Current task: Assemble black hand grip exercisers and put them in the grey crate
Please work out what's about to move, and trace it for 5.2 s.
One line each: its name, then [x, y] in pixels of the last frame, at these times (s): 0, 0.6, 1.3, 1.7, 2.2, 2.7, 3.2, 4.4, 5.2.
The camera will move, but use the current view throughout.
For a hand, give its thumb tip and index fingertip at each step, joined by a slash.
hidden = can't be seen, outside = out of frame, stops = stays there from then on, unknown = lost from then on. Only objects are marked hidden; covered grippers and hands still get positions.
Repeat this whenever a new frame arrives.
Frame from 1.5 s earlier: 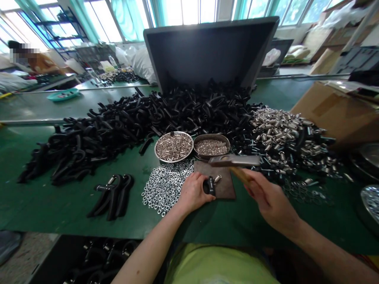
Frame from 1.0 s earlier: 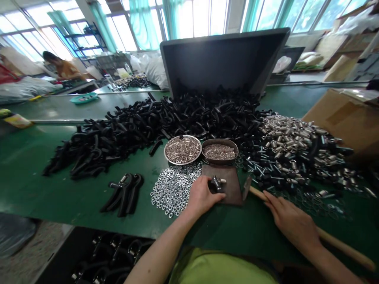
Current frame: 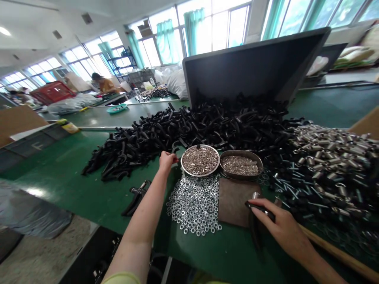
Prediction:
wooden-handled hammer: [313, 237] [313, 237] [313, 237] [313, 237] hidden hidden hidden [353, 264] [317, 253]
black hand grip with spring: [256, 217] [259, 228] [246, 226] [242, 223] [238, 213] [237, 212] [237, 212] [239, 215] [239, 216]
black hooked grip handle: [174, 153] [230, 213] [227, 217] [226, 223] [221, 214] [222, 214] [222, 214] [225, 209] [222, 210]
left hand: [178, 156]/[173, 153] [268, 249]/[243, 210] [253, 235]/[232, 188] [250, 243]/[232, 202] [220, 184]/[219, 175] [200, 165]/[200, 166] [200, 166]/[198, 164] [232, 206]/[234, 204] [225, 212]/[230, 203]
right hand: [254, 208]/[248, 203] [257, 221]/[250, 219] [249, 211]/[242, 217] [236, 219]/[239, 222] [232, 185]/[235, 191] [206, 164]/[206, 165] [209, 162]/[208, 163] [280, 218]/[283, 216] [287, 220]/[276, 218]

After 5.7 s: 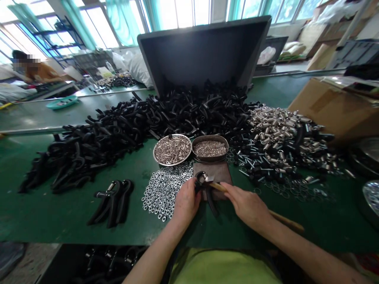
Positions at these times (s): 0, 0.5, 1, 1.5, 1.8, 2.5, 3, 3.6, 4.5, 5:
wooden-handled hammer: [252, 204] [290, 216] [269, 205] [269, 205] [269, 205] [269, 205] [269, 205] [269, 205] [258, 189] [257, 192]
black hand grip with spring: [208, 192] [203, 184] [205, 185] stops
black hooked grip handle: [197, 190] [211, 195] [217, 195] stops
left hand: [196, 192]/[200, 180] [211, 189]/[211, 184] [203, 161]/[205, 159] [207, 154]/[205, 152] [205, 148]/[205, 147] [204, 170]/[202, 169] [203, 181]/[201, 181] [213, 182]/[213, 182] stops
right hand: [228, 194]/[221, 184] [252, 186]/[249, 182] [215, 151]/[215, 152] [213, 154]/[213, 153] [215, 147]/[214, 148] [217, 170]/[216, 171] [215, 170]/[214, 172] [217, 171]/[215, 169] [245, 176]/[236, 164] [238, 178]/[229, 171]

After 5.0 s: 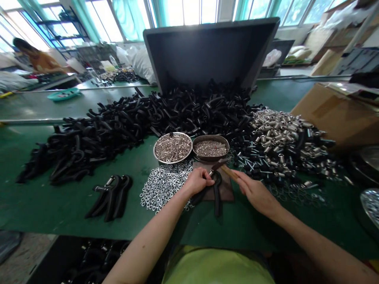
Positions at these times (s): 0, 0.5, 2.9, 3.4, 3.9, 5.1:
wooden-handled hammer: [256, 194] [260, 204] hidden [282, 210] stops
black hand grip with spring: [207, 186] [208, 186] [106, 193] [117, 192] stops
black hooked grip handle: [217, 194] [218, 194] [117, 194] hidden hidden [114, 202]
left hand: [213, 182]/[209, 182] [213, 183]/[209, 181] [106, 194]/[108, 191] [149, 138]/[155, 134] unknown
right hand: [237, 179]/[229, 172] [246, 187]/[237, 179] unknown

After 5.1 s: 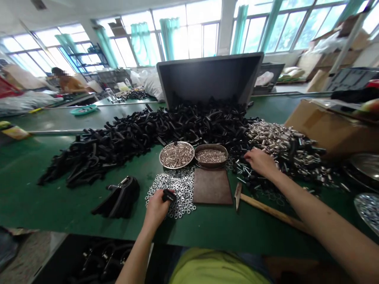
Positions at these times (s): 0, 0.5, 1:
black plastic grip handle: [168, 196] [176, 196] [177, 196]
right hand: [248, 159]/[245, 160] [248, 173]/[244, 173] outside

